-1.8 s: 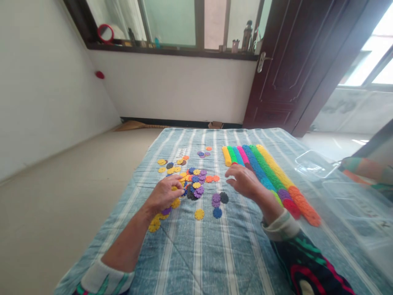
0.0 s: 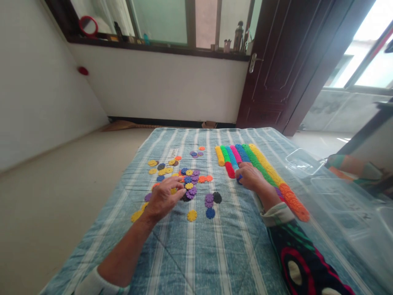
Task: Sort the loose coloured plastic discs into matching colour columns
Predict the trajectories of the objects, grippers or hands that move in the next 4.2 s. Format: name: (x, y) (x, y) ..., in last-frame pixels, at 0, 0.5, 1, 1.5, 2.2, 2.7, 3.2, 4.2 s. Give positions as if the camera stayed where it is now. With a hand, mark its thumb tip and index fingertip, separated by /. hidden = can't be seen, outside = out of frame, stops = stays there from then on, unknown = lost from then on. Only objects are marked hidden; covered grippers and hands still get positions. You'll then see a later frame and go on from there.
dark blue plastic disc: hidden hidden hidden (187, 192) (193, 191) (241, 175) (241, 176) hidden
right hand: (242, 179)/(236, 180) (235, 178)/(230, 179) (196, 202)/(190, 189) (194, 203)/(195, 196) (194, 196)/(191, 194) (244, 176)/(241, 180) (247, 180)/(243, 181) (232, 181)/(232, 180)

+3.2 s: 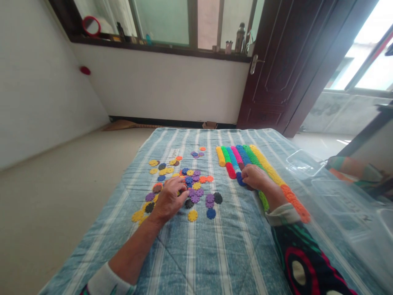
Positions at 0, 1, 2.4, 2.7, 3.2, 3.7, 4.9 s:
dark blue plastic disc: hidden hidden (191, 188) (191, 186) (212, 185) (241, 177) hidden
left hand: (188, 190)/(187, 194) (188, 188)/(188, 189) (193, 193)/(192, 189) (190, 187)/(192, 189) (198, 188)/(200, 186) (189, 186)/(190, 189) (185, 182)/(189, 183)
right hand: (247, 180)/(243, 182) (233, 181)/(233, 181) (214, 191)/(212, 190) (210, 190)/(207, 188) (218, 184)/(215, 187) (248, 181)/(244, 183) (209, 190)/(207, 192)

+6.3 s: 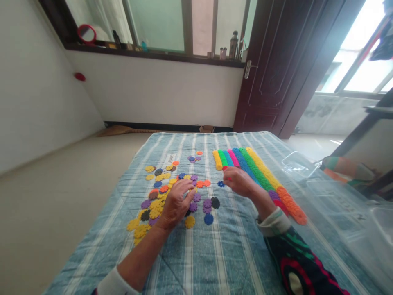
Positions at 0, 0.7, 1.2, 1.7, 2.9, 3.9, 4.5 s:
dark blue plastic disc: (221, 184) (241, 182) hidden hidden hidden hidden hidden
dark blue plastic disc: hidden hidden (182, 177) (181, 176) (194, 191) (242, 184) (240, 184)
left hand: (195, 190)/(196, 190) (190, 191)/(192, 193) (175, 185)/(179, 185) (179, 181)/(182, 178) (195, 194)/(190, 195) (196, 198)/(193, 196) (196, 198)/(194, 197)
right hand: (225, 182)/(224, 187) (246, 183)/(243, 186) (220, 186)/(218, 187) (210, 191)/(210, 195) (199, 196)/(195, 191) (245, 186)/(243, 189) (242, 182)/(241, 184)

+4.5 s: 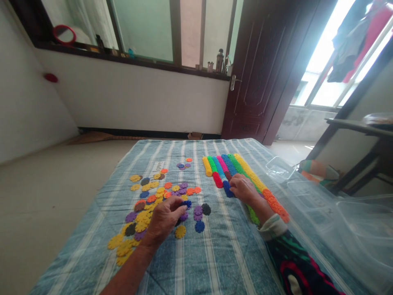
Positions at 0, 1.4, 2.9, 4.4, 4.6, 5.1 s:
dark blue plastic disc: (187, 204) (194, 208) (198, 205) (230, 191) stops
left hand: (187, 207)/(185, 206) (195, 210)/(195, 211) (196, 210)/(199, 209) (196, 212)/(196, 215) stops
right hand: (232, 188)/(231, 190) (233, 190)/(231, 193) (203, 202)/(203, 205) (234, 191)/(229, 191) (231, 192)/(225, 191) (231, 191)/(225, 193)

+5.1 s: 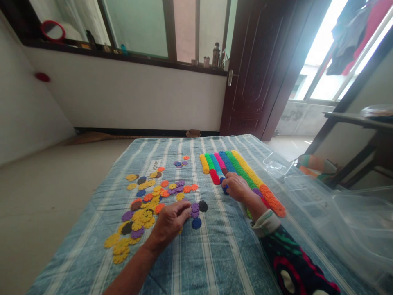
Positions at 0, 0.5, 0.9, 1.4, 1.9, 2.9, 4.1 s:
dark blue plastic disc: hidden hidden hidden hidden hidden (146, 204) (183, 209)
orange plastic disc: hidden hidden hidden hidden (148, 204) (152, 203) (184, 199)
left hand: (193, 210)/(194, 212) (193, 210)/(195, 212) (184, 205)/(186, 206) (148, 196)/(149, 195) (137, 201)/(137, 199) (149, 206)/(150, 204) (181, 201)/(184, 205)
right hand: (228, 188)/(223, 190) (211, 196)/(208, 198) (202, 204)/(203, 209) (201, 203)/(203, 210) (201, 203)/(203, 212) (201, 202)/(203, 210) (184, 213)/(188, 215)

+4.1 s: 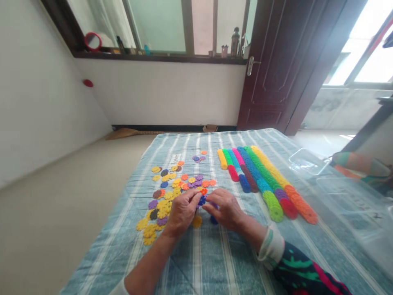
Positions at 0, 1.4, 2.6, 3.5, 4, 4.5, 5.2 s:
dark blue plastic disc: (202, 201) (248, 187) hidden hidden hidden hidden hidden
orange plastic disc: (203, 192) (200, 190) (202, 200) stops
dark blue plastic disc: hidden hidden hidden (180, 193) (184, 189) (209, 194) (247, 188)
left hand: (200, 193)/(203, 197) (199, 193)/(201, 194) (180, 194)/(182, 193) (181, 194)/(178, 195) (181, 187)/(183, 191) (207, 195)/(210, 198) (203, 195)/(206, 199)
right hand: (203, 205)/(207, 207) (251, 185)/(249, 189) (219, 199)/(222, 205) (216, 198)/(220, 203) (218, 196)/(219, 203) (211, 196)/(209, 199) (248, 188)/(246, 190)

